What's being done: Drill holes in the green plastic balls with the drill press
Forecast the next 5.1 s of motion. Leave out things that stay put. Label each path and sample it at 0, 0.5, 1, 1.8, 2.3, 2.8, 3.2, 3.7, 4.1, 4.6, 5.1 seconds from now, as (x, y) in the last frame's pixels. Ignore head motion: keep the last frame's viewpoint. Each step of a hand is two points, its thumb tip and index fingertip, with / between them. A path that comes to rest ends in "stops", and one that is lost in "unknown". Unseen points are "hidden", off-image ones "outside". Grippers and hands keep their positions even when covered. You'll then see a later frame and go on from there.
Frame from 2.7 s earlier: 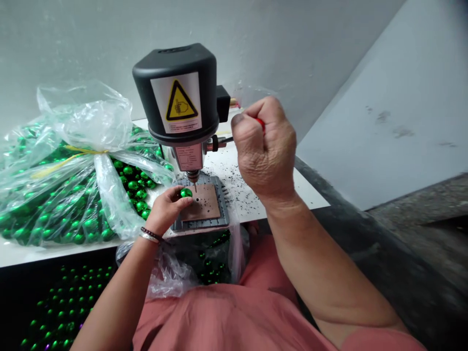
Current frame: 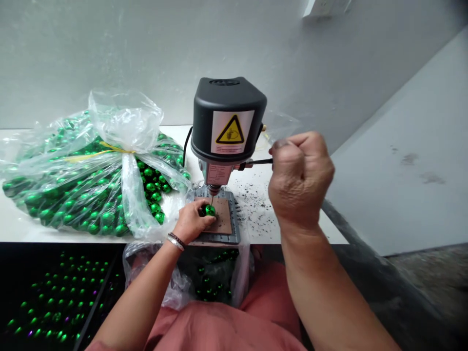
drill press feed lever with red knob: (273, 161) (274, 164) (276, 164) (273, 150) (268, 142) (277, 171) (270, 184) (266, 190) (262, 189) (277, 158) (279, 162)
shiny green plastic ball: hidden hidden (169, 185) (206, 206) (212, 209) (212, 209) (212, 209) (212, 210) (212, 208) (210, 250) hidden
shiny green plastic ball: hidden hidden (167, 197) hidden hidden hidden hidden hidden hidden hidden (200, 215)
left hand: (213, 220)/(212, 208) (164, 191)/(157, 178) (170, 186)/(173, 181) (211, 210)/(209, 204) (214, 214)/(212, 203) (215, 216)/(213, 204) (214, 215)/(214, 204) (214, 216)/(214, 207) (214, 216)/(215, 207) (215, 245)/(211, 226) (206, 223)/(203, 204)
right hand: (284, 144)/(277, 159) (280, 147)/(276, 159) (283, 148)/(277, 160) (285, 115)/(289, 139) (275, 100)/(290, 123) (280, 165)/(284, 176) (271, 186)/(272, 192) (263, 197)/(264, 196) (262, 200)/(264, 198) (287, 137)/(281, 153) (285, 145)/(281, 159)

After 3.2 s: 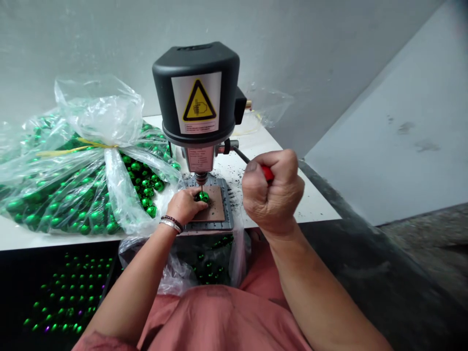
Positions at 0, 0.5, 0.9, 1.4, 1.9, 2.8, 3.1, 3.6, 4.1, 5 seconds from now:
drill press feed lever with red knob: (252, 164) (249, 171) (246, 171) (257, 134) (258, 137) (262, 136) (262, 137) (246, 119) (246, 119) (251, 165)
shiny green plastic ball: (203, 198) (204, 198) (203, 197) (202, 239) hidden hidden hidden hidden hidden hidden
shiny green plastic ball: hidden hidden hidden hidden (191, 205) (201, 198) (202, 196) (199, 194) (204, 197) (204, 198)
left hand: (206, 204)/(206, 193) (206, 204)/(206, 196) (206, 204)/(207, 196) (206, 233)/(203, 215) (196, 212)/(194, 193) (204, 202)/(201, 191) (206, 202)/(202, 189) (204, 197)/(201, 191) (207, 203)/(203, 191) (207, 204)/(206, 191)
right hand: (253, 166)/(255, 172) (247, 180)/(247, 178) (247, 183)/(248, 181) (264, 106)/(260, 127) (263, 116)/(261, 134) (266, 116)/(263, 134) (266, 116)/(263, 133) (255, 56)/(265, 84) (255, 55)/(265, 85) (252, 168)/(253, 169)

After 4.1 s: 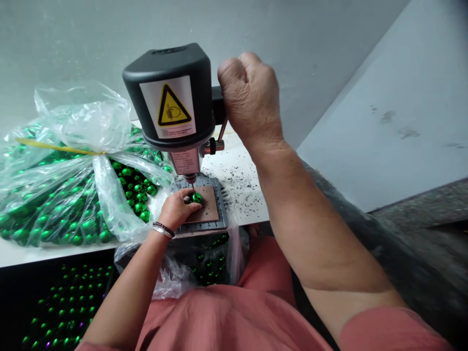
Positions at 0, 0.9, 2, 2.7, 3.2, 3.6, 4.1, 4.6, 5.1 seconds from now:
drill press feed lever with red knob: (226, 120) (233, 165) (233, 140) (233, 141) (234, 142) (236, 141) (238, 141) (232, 130) (236, 152)
shiny green plastic ball: hidden hidden hidden hidden hidden (181, 199) (191, 200) (196, 199) (195, 200)
left hand: (200, 205)/(195, 192) (200, 205)/(198, 192) (196, 208)/(196, 196) (154, 195)/(152, 184) unknown
right hand: (227, 58)/(239, 86) (234, 168)/(234, 169) (240, 118)/(236, 136) (237, 119)/(235, 134) (237, 120)/(236, 137) (236, 123)/(235, 138) (239, 122)/(238, 138) (229, 94)/(241, 115) (235, 145)/(237, 154)

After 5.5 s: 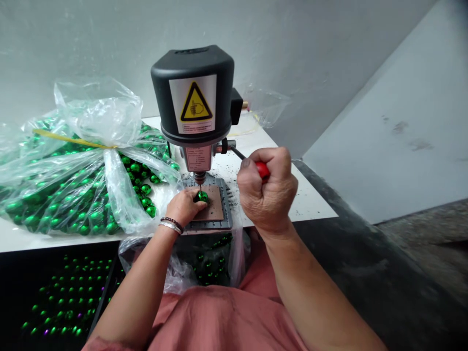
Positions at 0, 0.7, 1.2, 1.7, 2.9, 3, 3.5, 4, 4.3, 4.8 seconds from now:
drill press feed lever with red knob: (249, 163) (246, 171) (252, 133) (251, 140) (247, 118) (243, 117) (244, 117) (243, 117) (254, 140) (248, 164)
shiny green plastic ball: hidden hidden hidden (183, 215) (190, 196) (192, 195) (197, 196) (202, 197) stops
left hand: (205, 203)/(202, 201) (205, 203)/(203, 200) (202, 207)/(199, 200) (173, 188)/(190, 200) (196, 198)/(193, 191) (199, 198)/(196, 192) (202, 202)/(200, 191) (207, 203)/(205, 190) stops
right hand: (248, 164)/(248, 167) (242, 179)/(244, 178) (259, 110)/(254, 130) (257, 114)/(252, 131) (255, 66)/(264, 95) (252, 59)/(262, 89) (250, 54)/(260, 86) (248, 57)/(262, 88) (257, 122)/(262, 137) (250, 168)/(247, 170)

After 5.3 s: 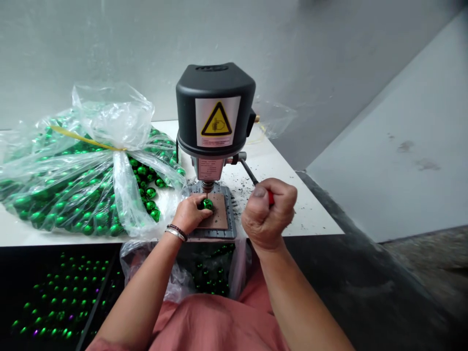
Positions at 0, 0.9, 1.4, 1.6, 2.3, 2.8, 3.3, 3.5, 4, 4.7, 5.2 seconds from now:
drill press feed lever with red knob: (257, 184) (265, 157) (265, 159) (266, 159) (268, 159) (268, 159) (267, 147) (257, 134) (256, 132) (263, 175) (254, 185)
shiny green plastic ball: (207, 205) (204, 230) hidden hidden hidden hidden hidden hidden hidden hidden hidden
shiny green plastic ball: hidden hidden hidden hidden (164, 191) (190, 204) (197, 203) (200, 201) (207, 203) stops
shiny green plastic ball: hidden hidden hidden hidden (161, 214) (179, 222) (185, 222) hidden hidden hidden hidden
left hand: (210, 211)/(210, 198) (205, 233)/(204, 215) (161, 208)/(160, 197) (162, 204)/(159, 190) (164, 186)/(169, 190) (192, 202)/(193, 202) (204, 204)/(200, 200) (208, 205)/(202, 200) (209, 210)/(205, 199) (209, 210)/(208, 203) (208, 211)/(205, 204)
right hand: (256, 191)/(255, 190) (278, 138)/(266, 150) (274, 144)/(267, 153) (273, 146)/(267, 154) (272, 147)/(266, 153) (272, 148)/(268, 154) (273, 116)/(272, 135) (258, 87)/(270, 108) (262, 82)/(275, 103) (265, 178)/(263, 182) (252, 195)/(253, 194)

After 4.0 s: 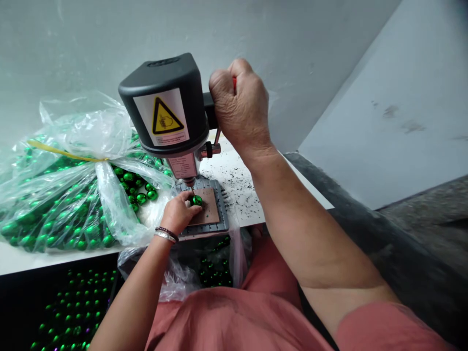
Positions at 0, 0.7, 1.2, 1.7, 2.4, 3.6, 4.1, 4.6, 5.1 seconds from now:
drill press feed lever with red knob: (221, 124) (230, 166) (227, 176) (222, 129) (223, 128) (226, 128) (229, 148) (228, 165) (227, 176)
shiny green plastic ball: hidden hidden hidden hidden (170, 211) (196, 202) stops
left hand: (199, 207)/(194, 197) (199, 207)/(198, 200) (198, 208)/(195, 201) (198, 219)/(196, 206) (179, 211)/(176, 204) (199, 207)/(197, 196) (200, 207)/(197, 194) (200, 207)/(199, 197) (200, 208)/(198, 198)
right hand: (214, 72)/(231, 92) (232, 168)/(231, 173) (227, 186)/(227, 186) (223, 89)/(232, 113) (223, 93)/(230, 114) (223, 88)/(232, 110) (226, 138)/(230, 147) (227, 168)/(230, 174) (226, 186)/(227, 186)

